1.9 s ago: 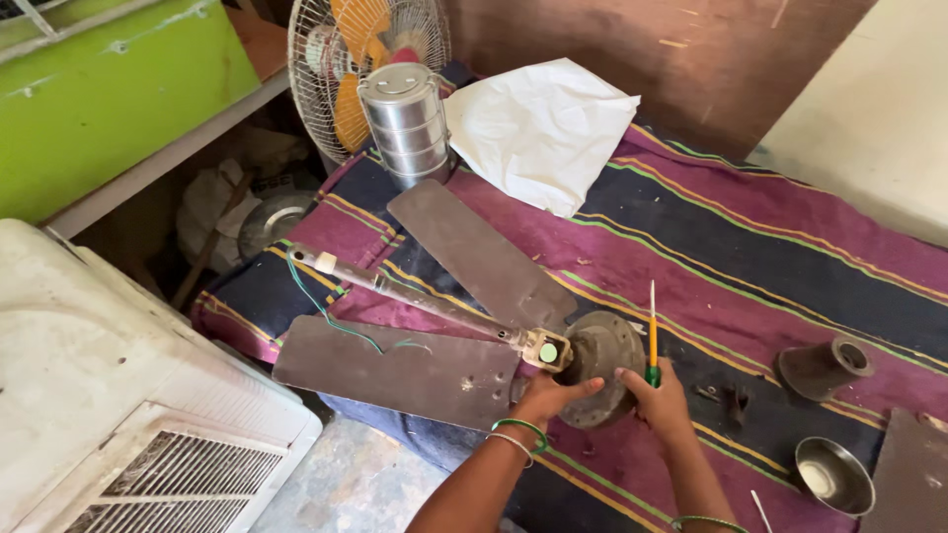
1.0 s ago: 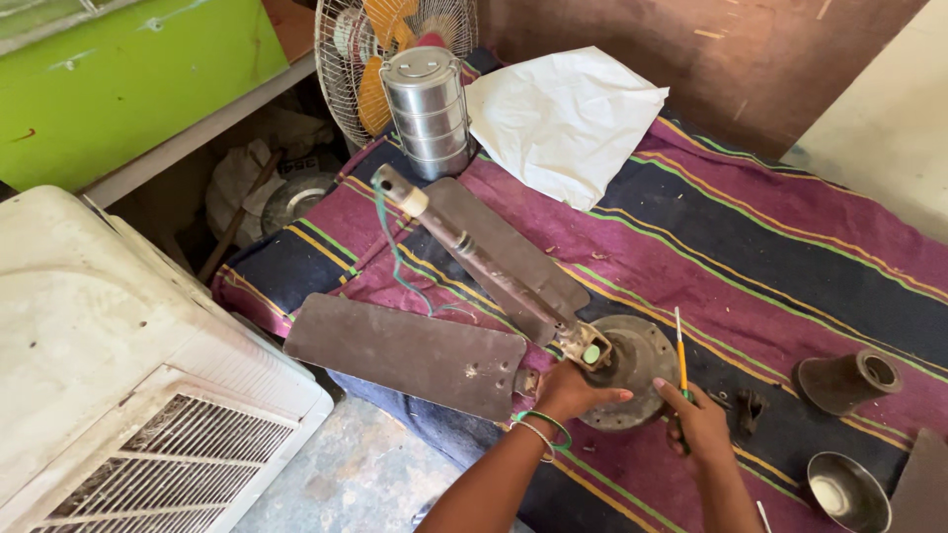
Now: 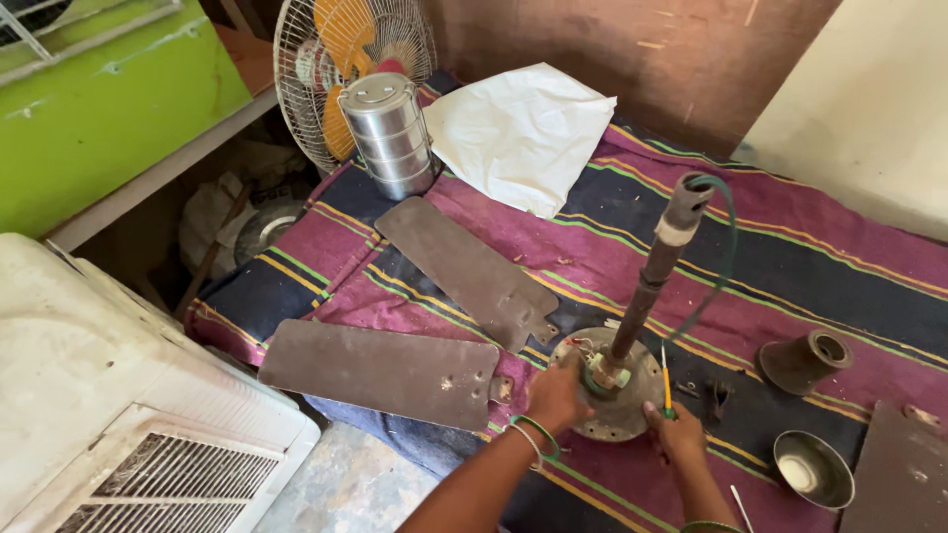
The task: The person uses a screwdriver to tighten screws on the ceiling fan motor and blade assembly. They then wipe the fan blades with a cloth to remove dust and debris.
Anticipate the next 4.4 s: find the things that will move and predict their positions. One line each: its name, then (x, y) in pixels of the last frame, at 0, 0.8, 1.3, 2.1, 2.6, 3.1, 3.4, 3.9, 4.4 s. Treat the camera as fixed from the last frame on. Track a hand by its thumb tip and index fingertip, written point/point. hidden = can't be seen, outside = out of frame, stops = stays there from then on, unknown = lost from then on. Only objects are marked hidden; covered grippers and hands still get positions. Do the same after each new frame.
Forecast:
green and yellow screwdriver: (667, 392) (671, 449) (681, 431) (668, 434) stops
left hand: (592, 414)/(572, 355) (535, 451)/(539, 428) (618, 436)/(615, 413) (649, 465)/(665, 436) (723, 512)/(735, 473) (739, 531)/(748, 496) outside/(767, 515) outside/(940, 498) outside
right hand: (646, 405)/(654, 421) (662, 461)/(675, 459) (669, 452)/(681, 440) (676, 439)/(685, 415) (791, 476)/(791, 454) outside outside outside outside

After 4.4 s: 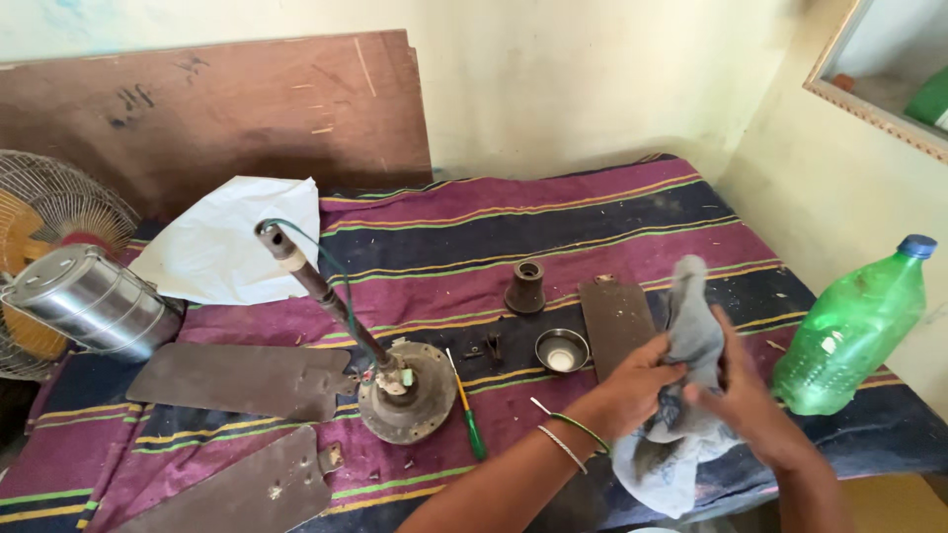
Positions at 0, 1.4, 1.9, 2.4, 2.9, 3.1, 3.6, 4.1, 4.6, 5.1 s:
light blue patterned cloth: (684, 400) (723, 412) (646, 366) (625, 359) (628, 365) (631, 368) (631, 372) (691, 355) (677, 351) (675, 353)
left hand: (685, 370)/(697, 339) (602, 407)/(608, 406) (528, 388)/(534, 386) (534, 411)/(540, 412) (539, 370)/(533, 379) (541, 373)/(535, 377) (524, 367)/(520, 371) (617, 441)/(611, 404) (609, 430)/(615, 404) (612, 416)/(618, 396)
right hand: (684, 382)/(710, 311) (706, 389)/(689, 340) (606, 347)/(599, 328) (577, 343)/(565, 329) (574, 344)/(566, 327) (565, 351)/(556, 341) (611, 333)/(602, 326) (650, 311)/(641, 298) (602, 323)/(599, 317) (602, 352)/(595, 350)

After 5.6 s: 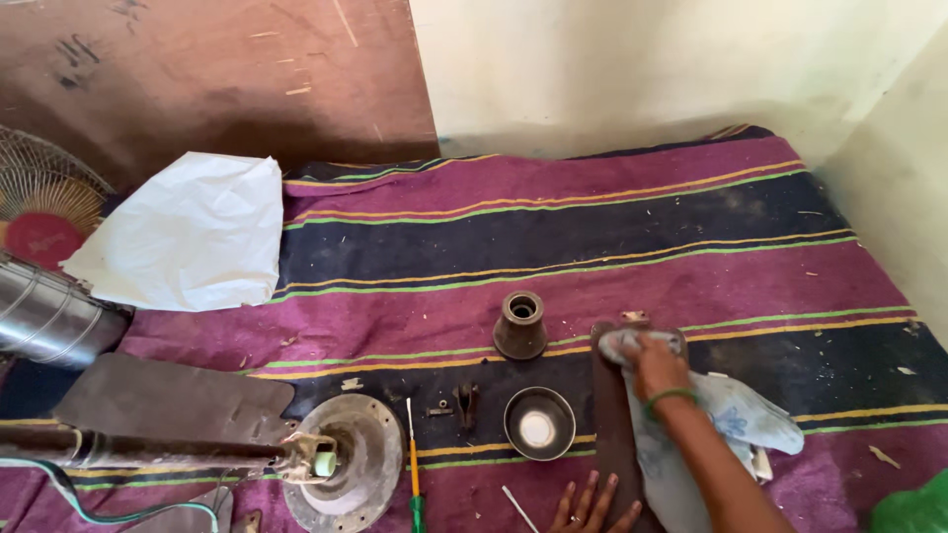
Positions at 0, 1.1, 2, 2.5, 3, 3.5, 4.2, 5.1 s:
light blue patterned cloth: (702, 422) (691, 406) (719, 434) (721, 434) (723, 456) (766, 528) (760, 518) (734, 506)
left hand: (623, 519)/(635, 495) (620, 513)/(632, 490) (624, 516)/(637, 498) (623, 519)/(632, 494) outside/(635, 501) outside/(629, 501) outside/(636, 503) outside/(618, 494)
right hand: (629, 352)/(619, 340) (622, 327)/(635, 319) (672, 336)/(675, 334) (662, 340)/(671, 328) (666, 368)/(650, 348) (667, 479)/(634, 442) (657, 453)/(628, 433) (636, 458)/(603, 439)

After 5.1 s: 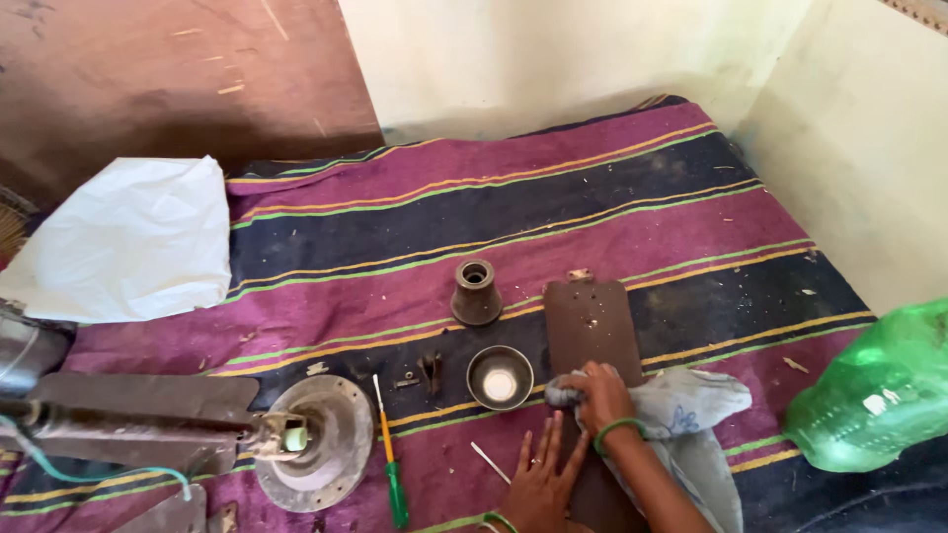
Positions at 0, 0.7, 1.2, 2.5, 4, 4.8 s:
light blue patterned cloth: (678, 426) (682, 438) (678, 438) (670, 461) (650, 446) (563, 362)
brown ceiling fan blade: (597, 412) (597, 412) (597, 412) (597, 412) (560, 349) (530, 330)
left hand: outside/(579, 432) outside/(565, 428) outside/(558, 431) (583, 465)/(554, 417) (542, 228)/(526, 217) (540, 215)/(531, 199)
right hand: (593, 398)/(562, 386) (575, 420)/(565, 396) (586, 387)/(568, 371) (616, 393)/(628, 374) (653, 340)/(662, 313) (576, 264)/(581, 244)

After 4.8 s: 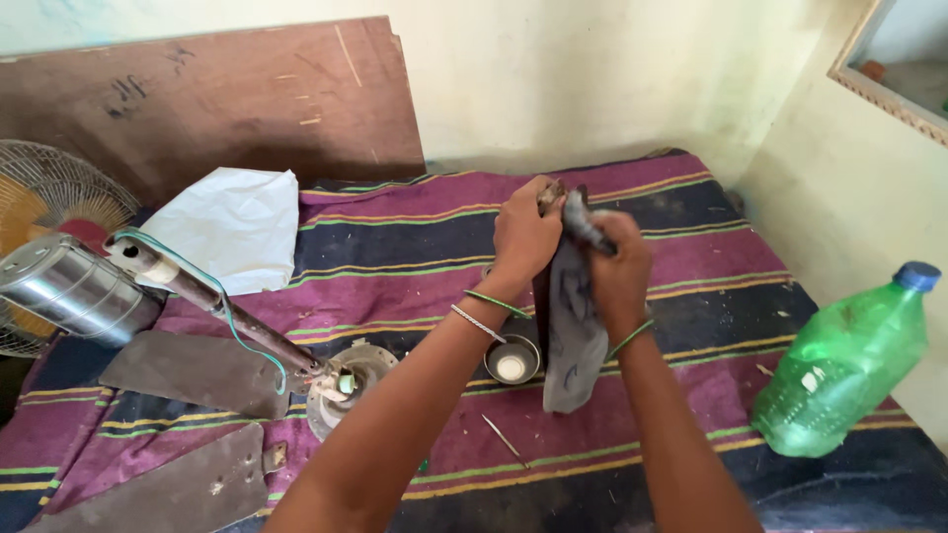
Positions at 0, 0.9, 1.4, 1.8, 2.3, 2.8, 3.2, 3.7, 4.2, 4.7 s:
light blue patterned cloth: (573, 311) (593, 373) (586, 365) (585, 364) (598, 392) (595, 409) (605, 415) (603, 408) (608, 419) (638, 421)
brown ceiling fan blade: (548, 296) (545, 299) (535, 319) (505, 329) (506, 326) (538, 302) (547, 307) (543, 305) (531, 318) (539, 330)
left hand: (562, 198)/(556, 188) (525, 204)/(522, 206) (531, 241)/(511, 249) (490, 262)/(473, 271) (482, 262)/(465, 272) (522, 245)/(507, 242) (524, 242)/(511, 242) (522, 241)/(508, 239) (501, 253)/(486, 253) (492, 255)/(478, 253)
right hand: (587, 236)/(592, 219) (603, 307)/(598, 281) (572, 297)/(562, 257) (545, 310)/(533, 277) (549, 321)/(540, 297) (564, 338)/(567, 317) (586, 343)/(589, 335) (587, 325)/(591, 317) (590, 349)/(590, 342) (643, 349)/(654, 333)

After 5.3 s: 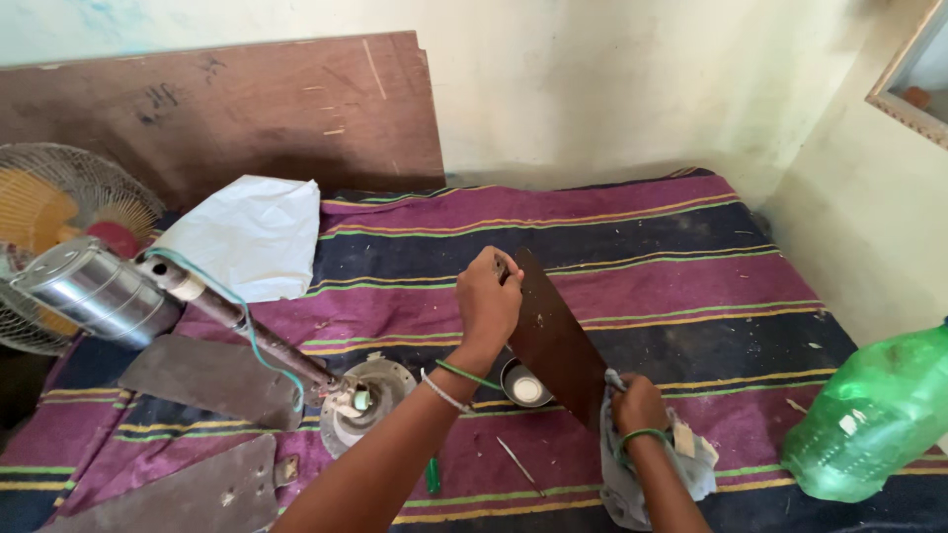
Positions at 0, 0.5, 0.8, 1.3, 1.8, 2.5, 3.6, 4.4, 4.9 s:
light blue patterned cloth: (644, 462) (643, 459) (636, 461) (641, 464) (633, 460) (619, 431) (628, 432) (647, 448) (657, 463)
brown ceiling fan blade: (558, 342) (553, 344) (546, 345) (556, 346) (553, 336) (539, 329) (516, 356) (522, 363) (542, 355)
left hand: (515, 273)/(510, 272) (515, 271)/(506, 273) (506, 271)/(499, 273) (512, 268)/(503, 269) (507, 264)/(496, 265) (506, 272)/(497, 274) (480, 301)/(469, 300) (474, 309)/(463, 310) (488, 287)/(479, 285)
right hand: (617, 384)/(617, 376) (610, 393)/(606, 381) (607, 397)/(602, 383) (600, 416)/(598, 398) (593, 422)/(593, 401) (580, 383)/(578, 361) (578, 367)/(581, 355) (608, 398)/(614, 381) (628, 422)/(631, 421)

